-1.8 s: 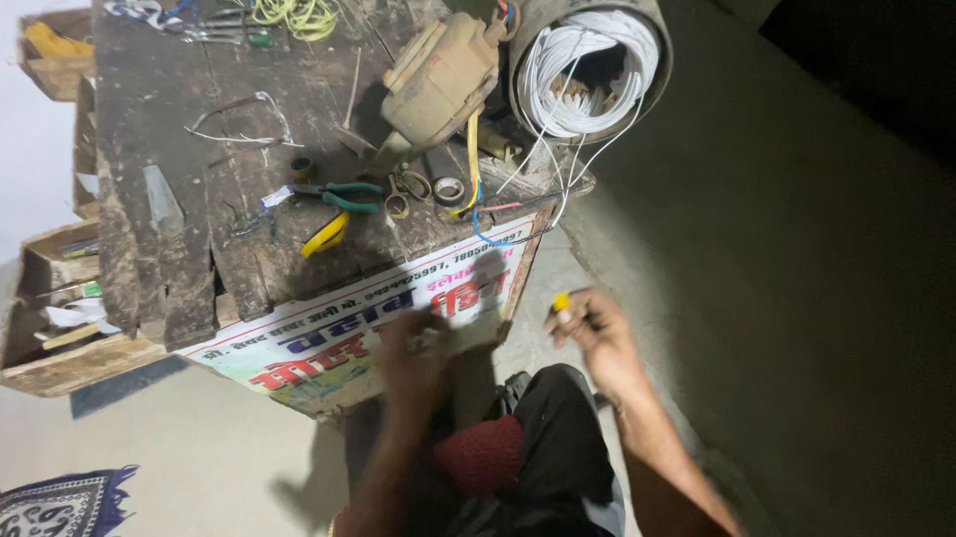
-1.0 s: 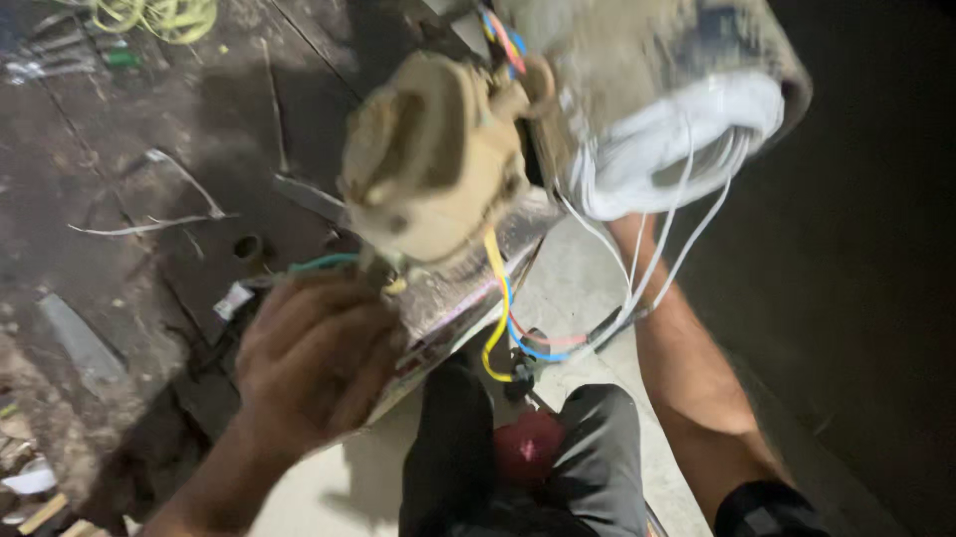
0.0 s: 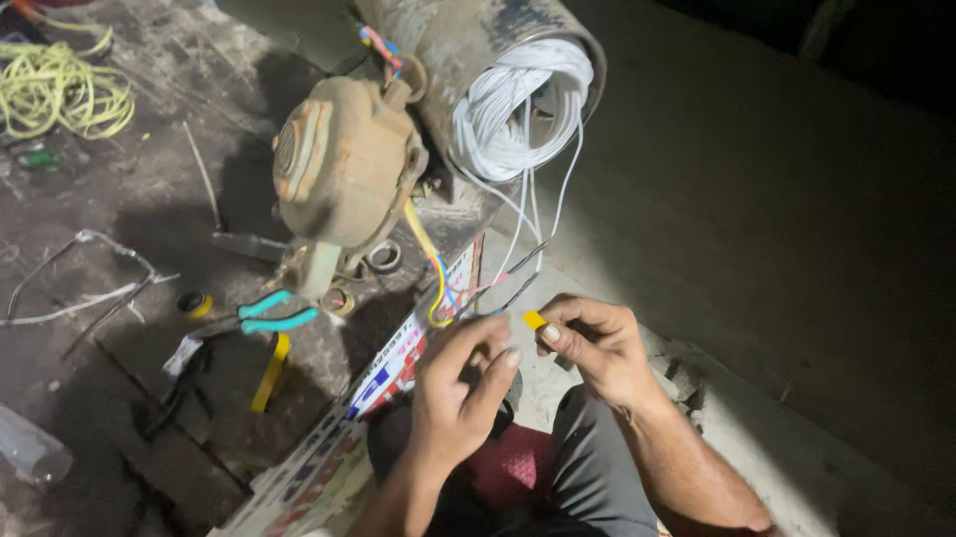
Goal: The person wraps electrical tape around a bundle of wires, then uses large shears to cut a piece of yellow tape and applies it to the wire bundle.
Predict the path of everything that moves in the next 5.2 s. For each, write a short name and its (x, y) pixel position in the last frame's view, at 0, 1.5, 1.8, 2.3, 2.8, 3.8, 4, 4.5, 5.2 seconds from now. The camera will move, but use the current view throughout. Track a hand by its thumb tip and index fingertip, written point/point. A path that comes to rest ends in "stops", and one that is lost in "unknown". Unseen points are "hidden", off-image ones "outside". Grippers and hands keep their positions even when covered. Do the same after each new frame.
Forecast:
black tape strip with yellow backing: (535, 321) (556, 331) (555, 329) (557, 329) (558, 330) (548, 332) (545, 331) (537, 332) (541, 323)
left hand: (511, 356)/(504, 326) (529, 351)/(534, 345) (527, 349)/(533, 343) (527, 350)/(533, 345) (528, 352)/(534, 347) (526, 349)/(535, 344) (526, 349)/(535, 342) (523, 348)/(526, 342) (517, 347)/(519, 340)
right hand: (547, 334)/(539, 332) (547, 345)/(549, 333) (541, 346)/(548, 332) (541, 347)/(549, 336) (542, 348)/(549, 341) (543, 342)/(544, 330) (543, 336)/(543, 328) (537, 336)/(536, 330) (527, 341)/(533, 330)

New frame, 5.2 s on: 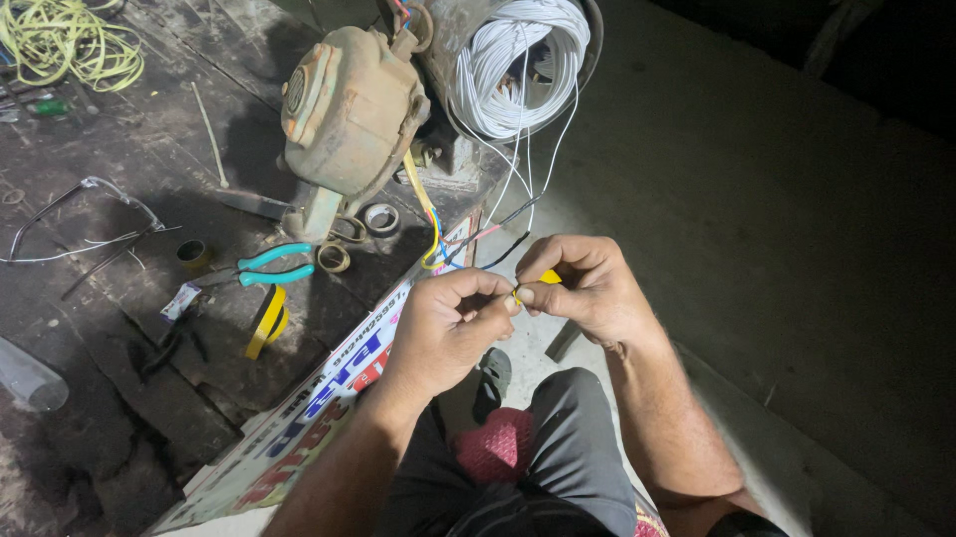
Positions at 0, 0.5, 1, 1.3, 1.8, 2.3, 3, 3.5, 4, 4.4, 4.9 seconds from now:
black tape strip with yellow backing: (538, 282) (537, 281) (538, 285) (538, 286) (537, 285) (501, 275) (504, 282) (499, 282) (492, 281) (487, 283) (495, 288)
left hand: (514, 306)/(516, 301) (509, 307)/(515, 304) (511, 309)/(516, 305) (513, 310)/(517, 305) (510, 311)/(512, 306) (499, 293)/(496, 286) (501, 294)/(497, 284) (497, 292)/(494, 282) (489, 291)/(486, 281) (484, 291)/(482, 280) (492, 291)/(482, 286)
right hand: (524, 299)/(529, 288) (522, 298)/(527, 288) (523, 301)/(528, 291) (523, 300)/(527, 291) (520, 303)/(526, 294) (509, 295)/(518, 277) (515, 299)/(508, 280) (514, 298)/(505, 278) (507, 298)/(498, 276) (504, 301)/(496, 279) (508, 301)/(498, 286)

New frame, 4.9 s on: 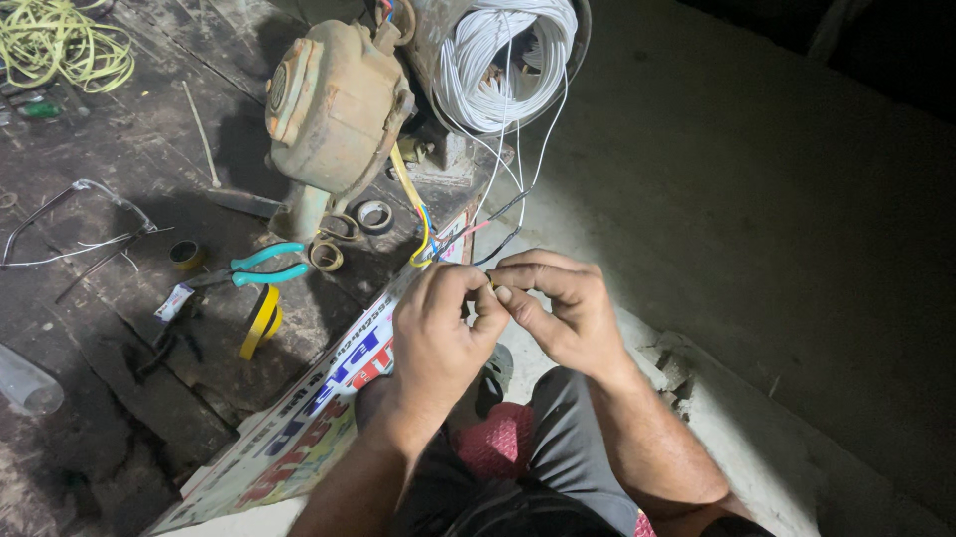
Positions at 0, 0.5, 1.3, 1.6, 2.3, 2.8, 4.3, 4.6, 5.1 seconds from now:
black tape strip with yellow backing: (490, 282) (495, 292) (481, 277) (483, 280) (496, 279) (489, 283) (493, 279) (466, 287) (481, 317)
yellow tape backing strip: hidden hidden hidden hidden hidden hidden (537, 257) (500, 252) hidden
left hand: (487, 285)/(476, 280) (490, 286)/(481, 287) (477, 281)/(471, 270) (476, 281)/(470, 274) (486, 287)/(480, 281) (482, 289)/(477, 277) (461, 293)/(469, 289) (439, 296)/(450, 290) (469, 315)/(468, 310)
right hand: (504, 296)/(493, 280) (506, 290)/(499, 286) (498, 291)/(485, 270) (496, 291)/(485, 274) (507, 282)/(498, 283) (504, 290)/(494, 286) (568, 254)/(562, 252) (536, 277)/(527, 266) (512, 307)/(484, 293)

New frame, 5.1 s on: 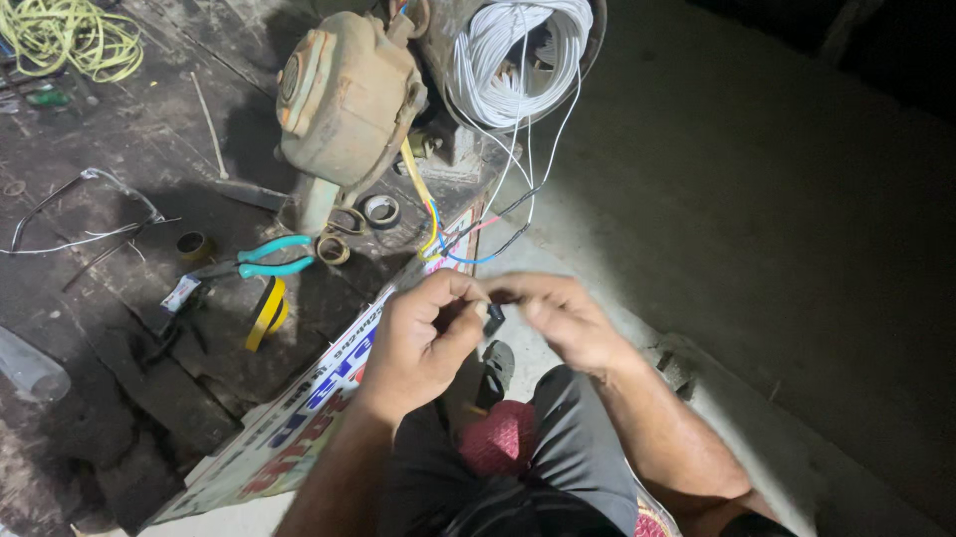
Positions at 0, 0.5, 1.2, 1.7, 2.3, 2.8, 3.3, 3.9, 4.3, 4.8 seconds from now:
black tape strip with yellow backing: (493, 315) (467, 262) (451, 246) (461, 278) (412, 240) (410, 249) (407, 258) (436, 266) (396, 227) (424, 230)
bundle of yellow, blue and red wires: (442, 240) (442, 240) (440, 237) (436, 242) (419, 249) (421, 250) (406, 241) (398, 228) (405, 242) (403, 236)
left hand: (481, 313)/(480, 307) (442, 284)/(427, 258) (436, 262)/(436, 232) (433, 261)/(430, 243) (420, 269)/(413, 257) (416, 270)/(415, 246) (386, 262)/(402, 242) (383, 248)/(374, 237) (403, 262)/(390, 241) (391, 255)/(391, 231)
right hand: (524, 305)/(495, 290) (486, 274)/(477, 270) (469, 249)/(458, 246) (479, 308)/(471, 308) (410, 231)/(426, 234) (495, 187)/(491, 187) (417, 299)/(404, 211) (476, 298)/(458, 286) (387, 212)/(415, 214) (454, 241)/(445, 208)

